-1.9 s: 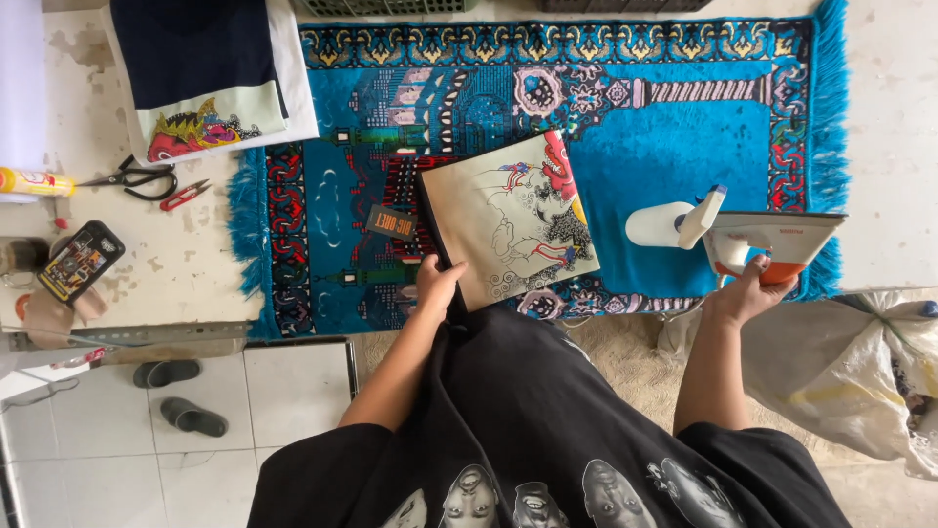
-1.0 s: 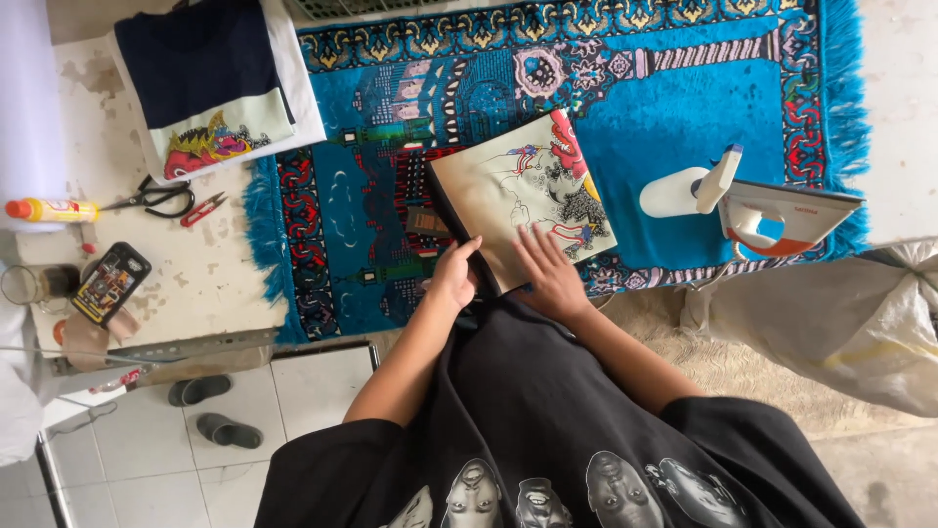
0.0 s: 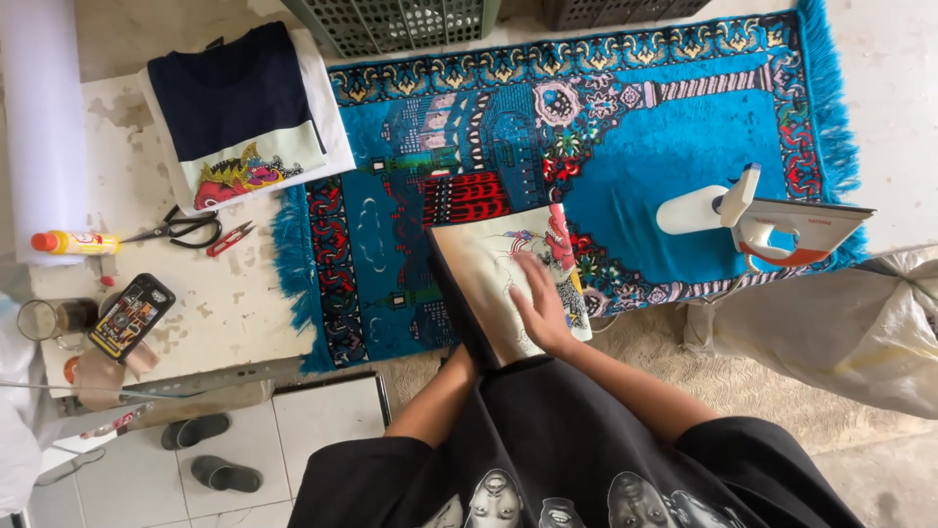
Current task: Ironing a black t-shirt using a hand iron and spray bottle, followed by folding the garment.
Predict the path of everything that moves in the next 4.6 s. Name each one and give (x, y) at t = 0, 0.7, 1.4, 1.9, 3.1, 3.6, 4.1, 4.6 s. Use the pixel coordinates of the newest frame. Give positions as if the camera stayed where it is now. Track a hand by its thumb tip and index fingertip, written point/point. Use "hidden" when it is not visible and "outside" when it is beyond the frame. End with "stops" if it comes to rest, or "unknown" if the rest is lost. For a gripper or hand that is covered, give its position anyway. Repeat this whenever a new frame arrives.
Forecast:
folded black printed t-shirt: (509, 286) (473, 238) (498, 230) (491, 238) (515, 246) (511, 237) (511, 256) (468, 282)
left hand: (470, 269)/(481, 273) (542, 241)/(510, 213) (440, 274)/(430, 270) (437, 288)/(426, 269) (438, 239)/(425, 229) (435, 228)/(430, 223) (428, 241)/(423, 239) (408, 342)/(397, 335)
right hand: (509, 283)/(512, 255) (593, 229)/(557, 225) (555, 284)/(579, 286) (538, 285)/(551, 278) (524, 150)/(540, 151) (549, 173)/(541, 140) (595, 285)/(603, 289) (527, 305)/(542, 305)

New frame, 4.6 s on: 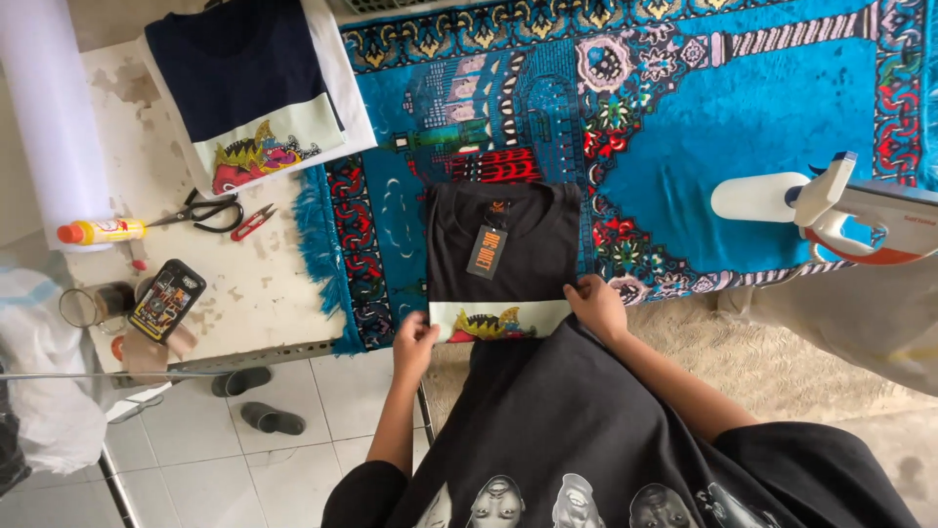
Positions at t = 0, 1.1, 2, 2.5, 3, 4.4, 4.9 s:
folded black printed t-shirt: (501, 264) (538, 200) (546, 195) stops
white spray bottle: (774, 197) (774, 197) (774, 197) (667, 287) (635, 314) (660, 335) (648, 337)
left hand: (440, 326)/(427, 318) (477, 266)/(440, 226) (509, 302)/(490, 272) (503, 318)/(493, 286) (502, 324)/(492, 288) (498, 330)/(492, 288) (522, 205)/(498, 195)
right hand: (564, 289)/(580, 287) (610, 209)/(607, 176) (768, 176)/(855, 186) (656, 271)/(679, 238) (615, 304)/(619, 288) (648, 315)/(654, 309) (630, 329)/(638, 320)

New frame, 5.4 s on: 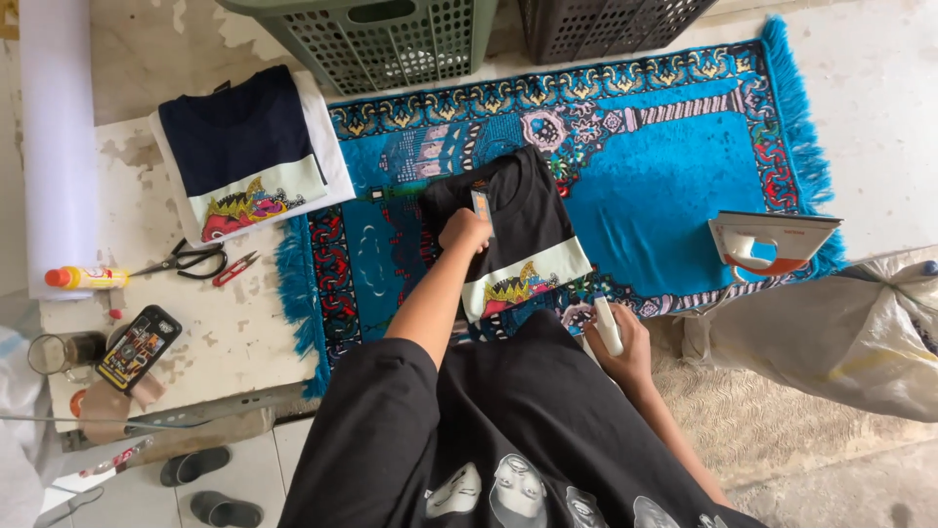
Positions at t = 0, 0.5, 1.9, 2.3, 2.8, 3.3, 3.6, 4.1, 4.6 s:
white spray bottle: (602, 334) (583, 329) (575, 335) (616, 332) (670, 245) (655, 209) (631, 267) (647, 313) (677, 203)
left hand: (486, 236)/(485, 242) (467, 242)/(451, 215) (475, 317)/(464, 314) (478, 325)/(468, 318) (479, 318)/(467, 319) (472, 318)/(468, 321) (468, 322)/(466, 323) (446, 348)/(448, 345) (475, 314)/(466, 314)
right hand: (590, 326)/(595, 315) (568, 327)/(572, 315) (566, 352)/(567, 328) (600, 318)/(607, 306) (674, 229)/(693, 213) (652, 204)/(667, 180) (619, 264)/(615, 247) (630, 303)/(641, 281) (683, 193)/(711, 175)

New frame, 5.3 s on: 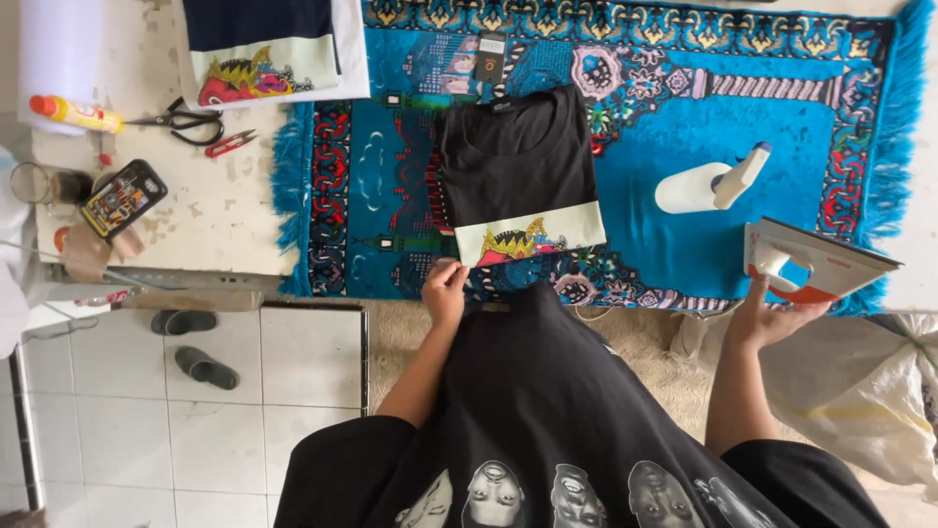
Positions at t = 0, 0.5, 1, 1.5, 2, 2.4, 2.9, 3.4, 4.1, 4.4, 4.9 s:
white and orange iron: (812, 264) (768, 289) (523, 275) (517, 288) (619, 242) (557, 270) (555, 257) (588, 258) (600, 268) (651, 335) (598, 245)
left hand: (465, 267)/(460, 263) (468, 248)/(467, 265) (449, 158)/(442, 158) (438, 156)/(437, 156) (433, 154)/(412, 143) (440, 241)/(438, 216) (423, 262)/(411, 227) (423, 263)/(411, 227) (423, 261)/(412, 226) (446, 258)/(441, 225) (532, 289)/(539, 273)
right hand: (766, 271)/(839, 299) (765, 303)/(772, 316) (526, 289)/(548, 280) (506, 301)/(527, 301) (623, 231)/(642, 246) (560, 273)/(576, 280) (560, 270)/(572, 274) (591, 259)/(608, 265) (599, 280)/(617, 277) (650, 340)/(666, 349) (599, 248)/(618, 246)

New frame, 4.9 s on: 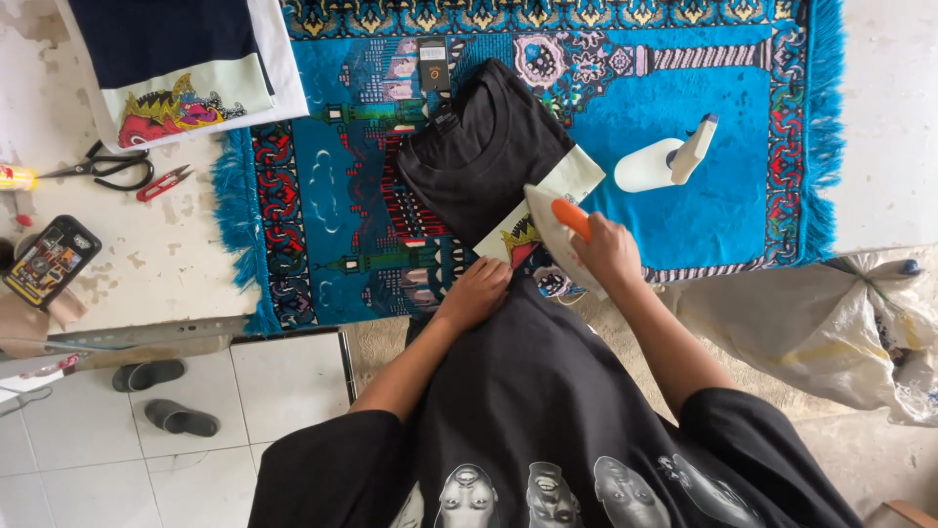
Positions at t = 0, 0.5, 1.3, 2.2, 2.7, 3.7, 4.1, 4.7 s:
folded black printed t-shirt: (498, 164) (498, 164) (497, 166) (454, 195) stops
white and orange iron: (567, 235) (637, 265) (693, 322) (536, 259) (590, 257) (579, 266) (546, 252) (577, 249)
left hand: (508, 288)/(514, 271) (471, 271)/(468, 271) (473, 223)/(461, 227) (393, 244)/(377, 235) (407, 280)/(398, 263) stops
right hand: (569, 238)/(586, 233) (638, 266)/(656, 273) (701, 326)/(712, 334) (546, 267)/(563, 263) (595, 260)/(612, 261) (585, 268)/(602, 270) (556, 256)/(571, 250) (585, 256)/(603, 256)

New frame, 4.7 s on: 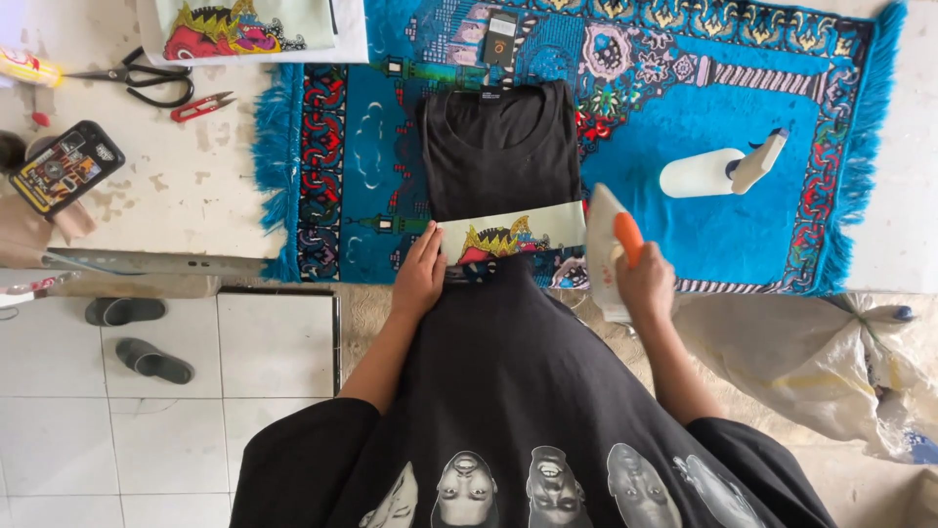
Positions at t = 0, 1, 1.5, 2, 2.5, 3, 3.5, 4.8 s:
white and orange iron: (614, 249) (600, 254) (573, 254) (550, 257) (594, 253) (566, 260) (484, 288) (480, 254)
left hand: (444, 253)/(443, 228) (445, 258)/(443, 229) (443, 257)/(443, 228) (443, 252)/(435, 226) (439, 248)/(433, 224) (429, 254)/(434, 228) (370, 276)/(372, 257) (346, 237)/(339, 193)
right hand: (622, 257)/(639, 260) (609, 262)/(623, 263) (585, 264)/(599, 264) (566, 267)/(581, 267) (603, 254)/(618, 259) (574, 270)/(590, 273) (472, 298)/(488, 290) (483, 264)/(498, 268)

